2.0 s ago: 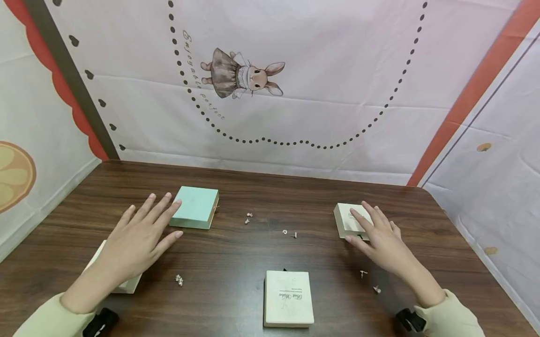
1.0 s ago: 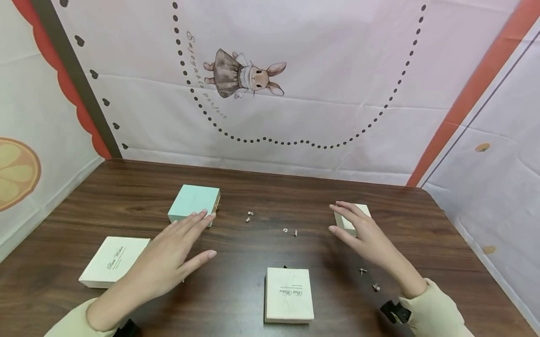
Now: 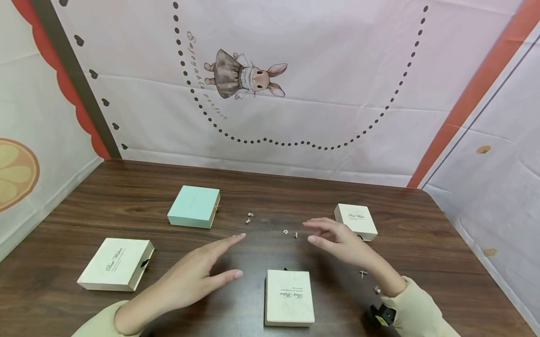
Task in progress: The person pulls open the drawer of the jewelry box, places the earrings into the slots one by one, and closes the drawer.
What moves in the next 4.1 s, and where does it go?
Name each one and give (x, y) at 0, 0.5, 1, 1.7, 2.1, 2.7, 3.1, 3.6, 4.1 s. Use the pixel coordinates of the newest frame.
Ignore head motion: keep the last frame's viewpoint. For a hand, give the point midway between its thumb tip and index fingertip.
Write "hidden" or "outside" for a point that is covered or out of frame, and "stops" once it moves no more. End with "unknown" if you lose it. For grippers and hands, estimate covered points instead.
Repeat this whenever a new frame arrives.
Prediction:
left hand: (239, 253) (250, 268) (259, 281) (268, 293) (270, 294) stops
right hand: (303, 232) (295, 242) (288, 255) (281, 271) stops

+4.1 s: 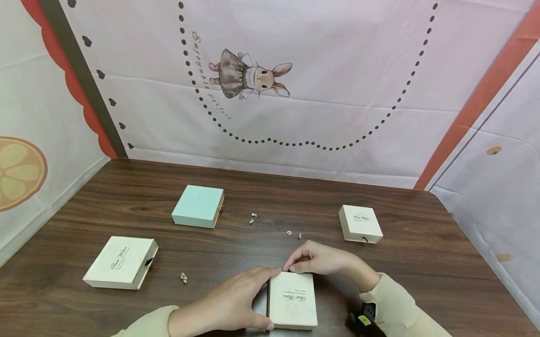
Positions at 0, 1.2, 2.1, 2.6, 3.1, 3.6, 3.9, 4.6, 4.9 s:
right hand: (283, 273) (285, 272) (286, 268) (288, 270) (287, 268) (287, 266) (287, 265) stops

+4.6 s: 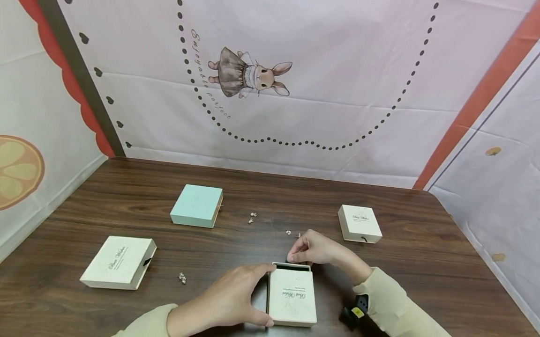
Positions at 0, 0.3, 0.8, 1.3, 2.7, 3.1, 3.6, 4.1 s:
right hand: (286, 262) (285, 262) (284, 260) (285, 257) (284, 249) (283, 247) (284, 245) (288, 238)

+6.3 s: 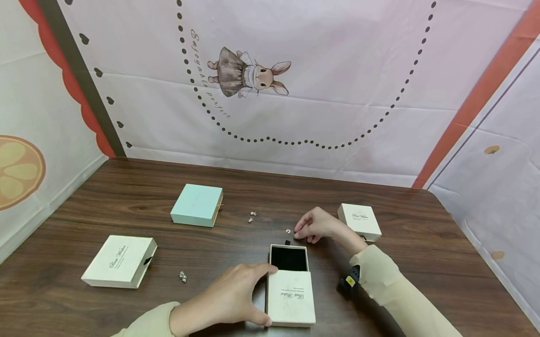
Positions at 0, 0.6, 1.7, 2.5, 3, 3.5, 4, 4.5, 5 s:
small heart-shaped stud earring: (297, 234) (298, 234) (304, 227) (305, 230) (308, 228) (308, 233) (307, 240) (309, 248) (309, 251)
right hand: (293, 236) (295, 235) (302, 229) (301, 231) (302, 231) (301, 236) (300, 242) (301, 250) (302, 255)

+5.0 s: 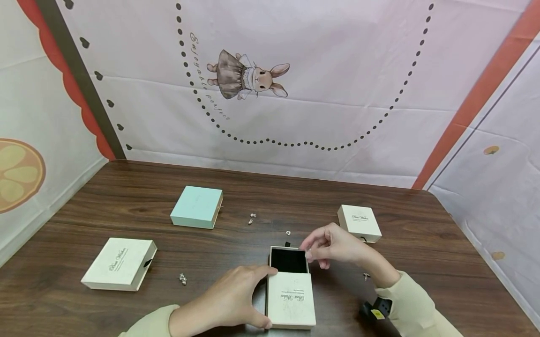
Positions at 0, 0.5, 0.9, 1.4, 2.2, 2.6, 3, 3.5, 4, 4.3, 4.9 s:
small heart-shaped stud earring: (309, 253) (309, 255) (309, 258) (307, 262) (305, 263) (306, 259) (305, 259) (301, 258) (296, 261) stops
right hand: (301, 256) (301, 260) (302, 266) (300, 269) (299, 270) (298, 264) (297, 265) (293, 264) (289, 266) stops

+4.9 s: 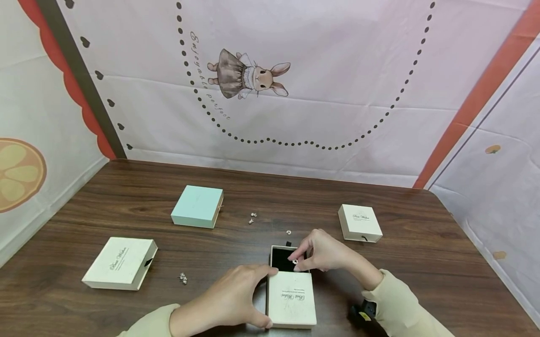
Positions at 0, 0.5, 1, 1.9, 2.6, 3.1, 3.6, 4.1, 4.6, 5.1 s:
right hand: (288, 266) (288, 266) (291, 265) (293, 264) (293, 256) (293, 241) (289, 230) (287, 229) (285, 232) (283, 235)

